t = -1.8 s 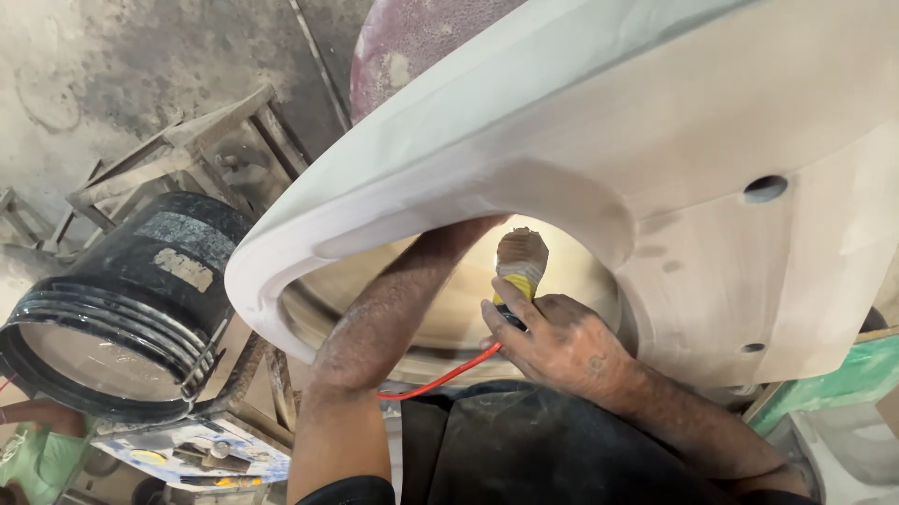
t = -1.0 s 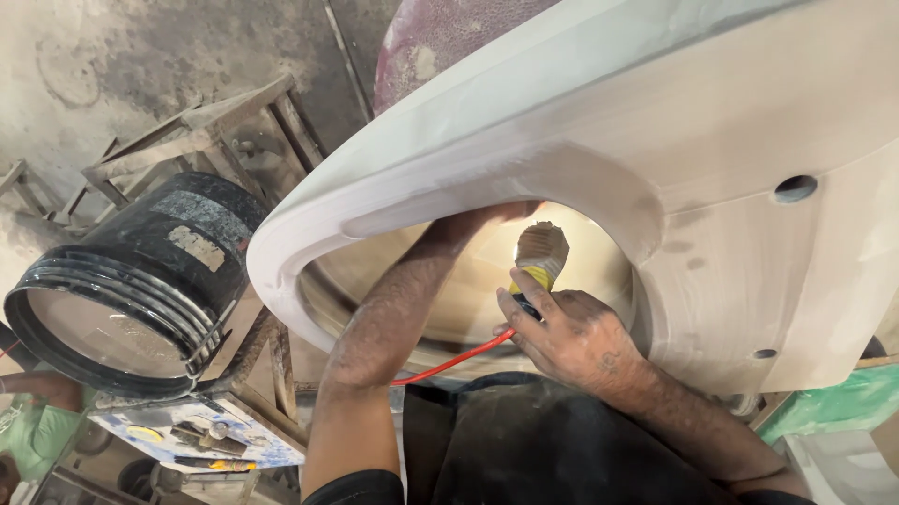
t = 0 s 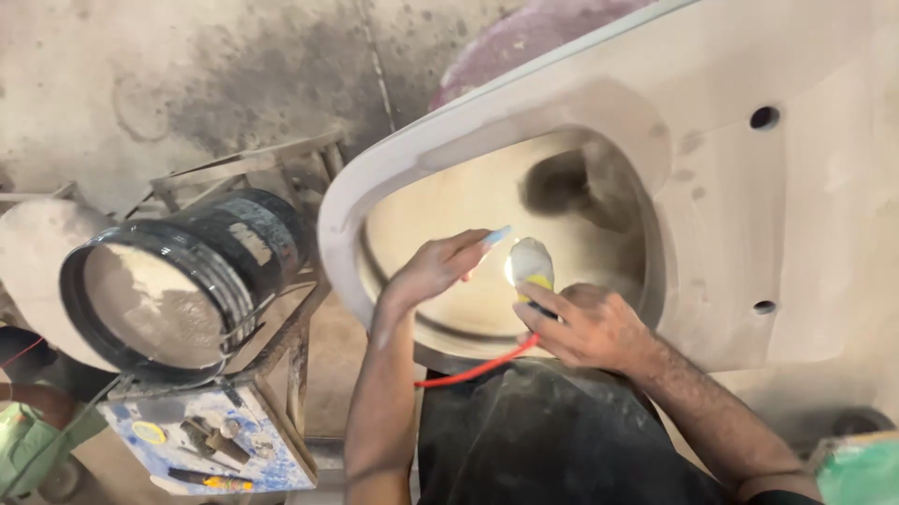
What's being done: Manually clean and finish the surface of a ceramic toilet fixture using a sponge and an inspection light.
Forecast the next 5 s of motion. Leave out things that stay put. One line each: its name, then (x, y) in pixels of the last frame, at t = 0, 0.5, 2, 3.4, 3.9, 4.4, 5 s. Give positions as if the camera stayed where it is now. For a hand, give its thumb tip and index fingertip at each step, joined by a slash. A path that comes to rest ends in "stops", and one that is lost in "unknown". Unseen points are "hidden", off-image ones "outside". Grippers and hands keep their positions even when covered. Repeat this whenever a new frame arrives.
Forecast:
inspection light with red cord: (531, 278) (538, 335) (585, 338) (581, 320) (614, 348) (571, 296) (558, 186)
small light blue scraper: (496, 237) (390, 342) hidden hidden hidden hidden hidden
left hand: (486, 248)/(493, 240) (397, 363)/(391, 355) (261, 399)/(246, 399) unknown
right hand: (532, 330)/(523, 301) (560, 413)/(565, 363) (569, 355)/(582, 336) (541, 340)/(565, 318) (567, 364)/(620, 331) (540, 342)/(540, 290) (518, 232)/(529, 198)

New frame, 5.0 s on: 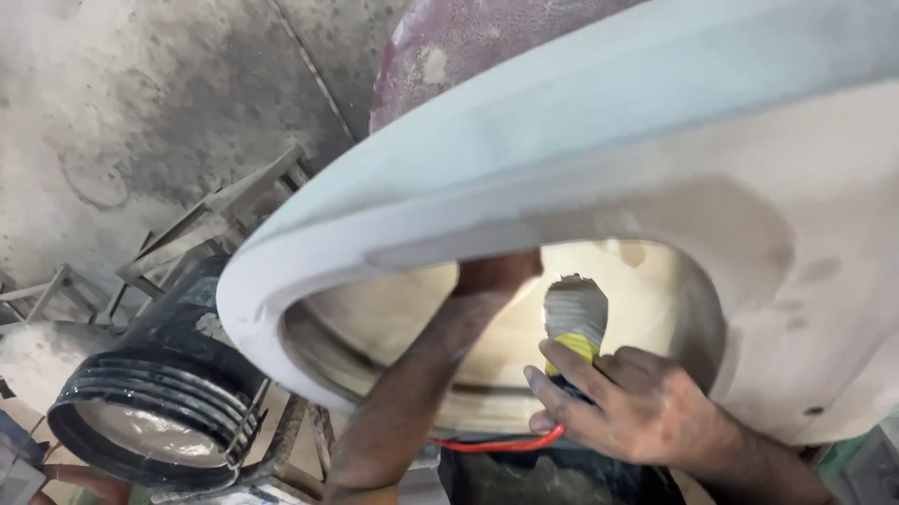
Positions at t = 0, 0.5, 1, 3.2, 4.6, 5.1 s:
inspection light with red cord: (573, 330) (577, 320) (573, 342) (658, 429) (660, 347) (672, 291)
yellow sponge: hidden hidden hidden (475, 257) (217, 447) (251, 439)
left hand: (529, 241)/(521, 219) (538, 244)/(528, 216) (453, 346)/(455, 336) (478, 331)/(485, 304) (223, 478)/(214, 487) (267, 484)/(262, 478)
right hand: (536, 414)/(537, 370) (533, 385)/(539, 344) (552, 384)/(546, 347) (625, 477)/(629, 474) (633, 368)/(632, 351) (673, 310)/(674, 292)

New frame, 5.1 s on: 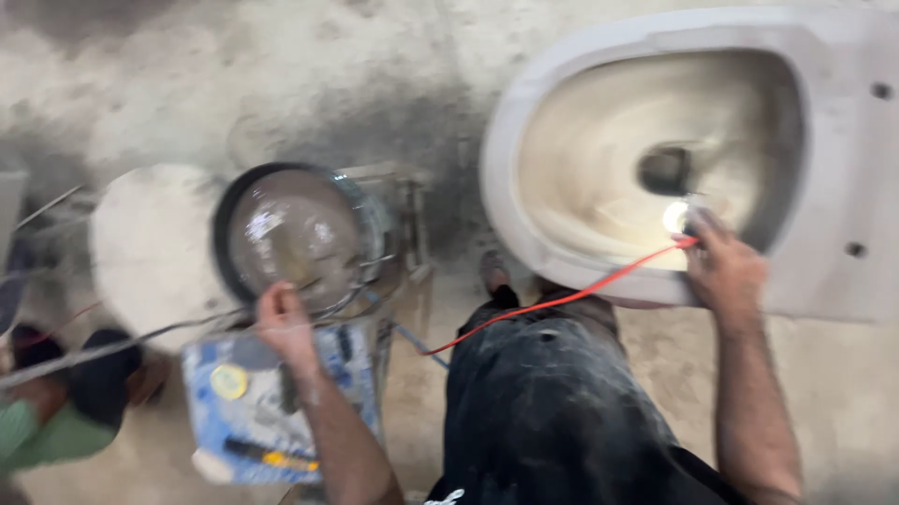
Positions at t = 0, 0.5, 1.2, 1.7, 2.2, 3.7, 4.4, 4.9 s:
inspection light with red cord: (691, 222) (683, 212) (677, 212) (668, 227) (664, 233) (725, 218) (710, 224) (699, 225)
small round yellow mirror: (229, 380) (229, 380) (229, 380) (217, 366) (314, 355) (711, 103) (711, 137) (714, 157)
left hand: (287, 283)/(284, 278) (291, 351)/(286, 340) (230, 355)/(218, 353) (236, 366)/(200, 360) (291, 373)/(286, 365) (648, 128)/(645, 123) (667, 156)/(670, 158) (664, 177)/(666, 176)
right hand: (685, 242)/(693, 220) (687, 229)/(690, 212) (675, 226)/(677, 216) (654, 259)/(658, 235) (629, 270)/(644, 244) (684, 277)/(719, 241) (679, 273)/(698, 246) (663, 274)/(677, 248)

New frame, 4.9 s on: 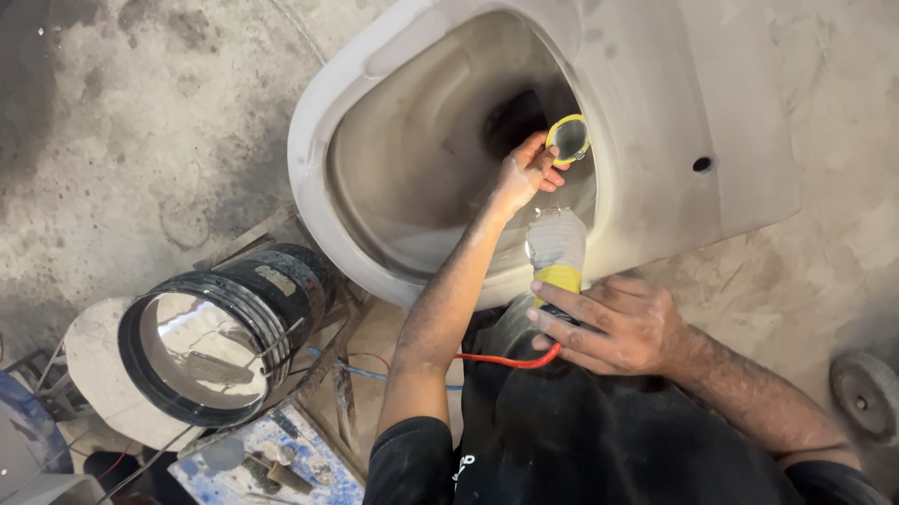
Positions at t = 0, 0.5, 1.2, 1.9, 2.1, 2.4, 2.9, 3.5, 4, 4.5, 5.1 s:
grey ceramic toilet bowl: (534, 140) (534, 140) (534, 140) (534, 140) (534, 140) (534, 140) (534, 140) (528, 139) (552, 130) (599, 129) (518, 198)
inspection light with red cord: (558, 264) (544, 278) (541, 314) (522, 313) (497, 277) (469, 227) (280, 370) (344, 450) (323, 500) hidden hidden
small round yellow mirror: (567, 139) (585, 175) (573, 224) (343, 321) (222, 456) outside outside outside outside hidden hidden
left hand: (555, 145)/(561, 138) (567, 184)/(568, 167) (546, 233)/(546, 211) (386, 270)/(382, 250) (317, 345)/(306, 329) (272, 472)/(261, 472) (231, 444)/(219, 448) (366, 450)/(353, 455) outside (335, 428)/(318, 415) (518, 170)/(489, 130)
right hand: (544, 333)/(538, 310) (547, 353)/(526, 332) (544, 388)/(518, 372) (528, 365)/(515, 360) (516, 325)/(510, 312) (498, 266)/(490, 257) (343, 394)/(301, 410) (385, 342)/(345, 314) (441, 312)/(418, 260) (515, 350)/(480, 306) (586, 275)/(606, 247)

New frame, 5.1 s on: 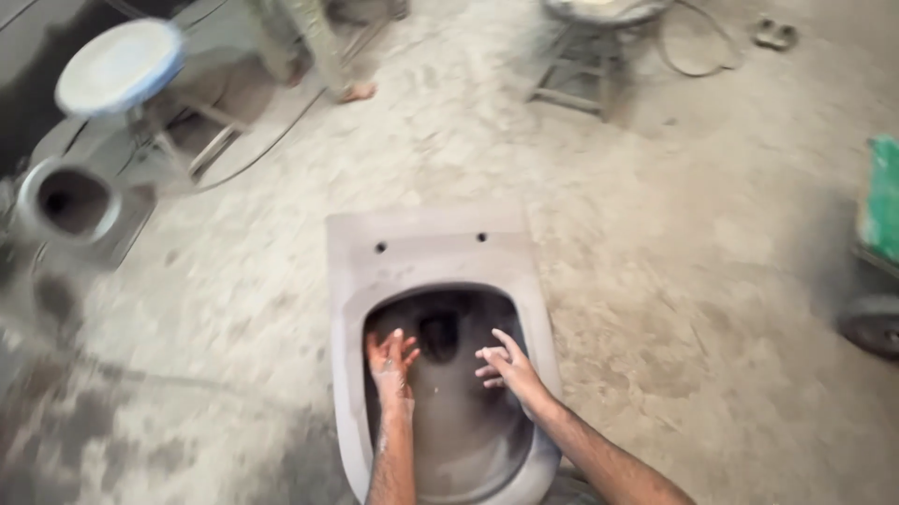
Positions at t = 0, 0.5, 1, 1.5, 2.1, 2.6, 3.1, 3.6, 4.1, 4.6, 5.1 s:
grey ceramic toilet bowl: (442, 358) (419, 348) (407, 319) (399, 323) (408, 326) (409, 329) (412, 323) (409, 327) (410, 327) (412, 328) (427, 312)
left hand: (398, 336)/(370, 331) (357, 318)/(362, 315) (350, 313)/(360, 312) (348, 320)/(352, 318) (355, 315)/(366, 316) (352, 322)/(358, 321) (356, 319)/(365, 319) (355, 313)/(359, 309) (349, 313)/(358, 311) (354, 311)/(359, 307) (373, 308)/(360, 299)
right hand: (483, 358)/(489, 334) (499, 287)/(489, 284) (495, 262)/(485, 265) (490, 266)/(483, 271) (506, 272)/(474, 277) (496, 276)/(485, 279) (501, 273)/(480, 287) (501, 269)/(474, 279) (495, 269)/(478, 276) (495, 272)/(486, 275) (499, 269)/(488, 274)

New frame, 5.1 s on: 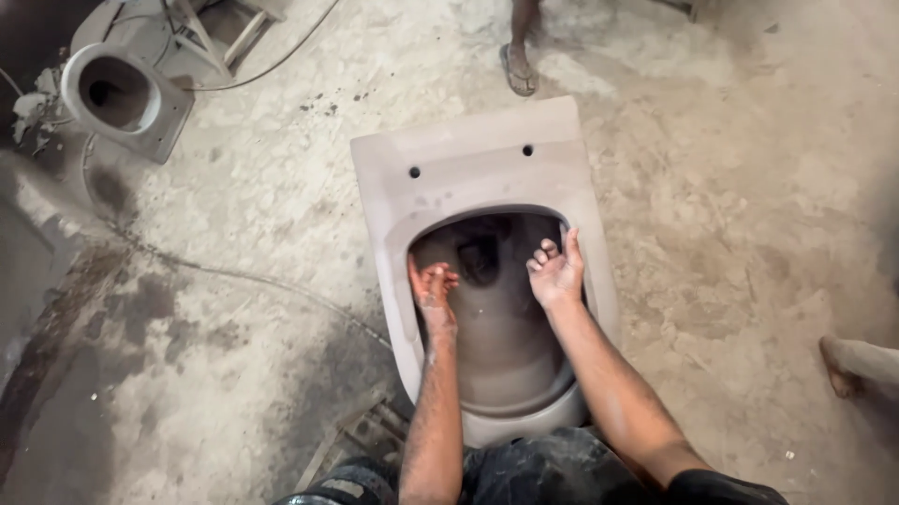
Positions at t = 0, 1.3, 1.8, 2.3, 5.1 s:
grey ceramic toilet bowl: (485, 267) (478, 271) (465, 262) (486, 257) (527, 164)
right hand: (581, 230)/(566, 235) (550, 302)/(604, 275) (540, 156)/(564, 135) (532, 130)/(540, 139) (630, 123)/(625, 123)

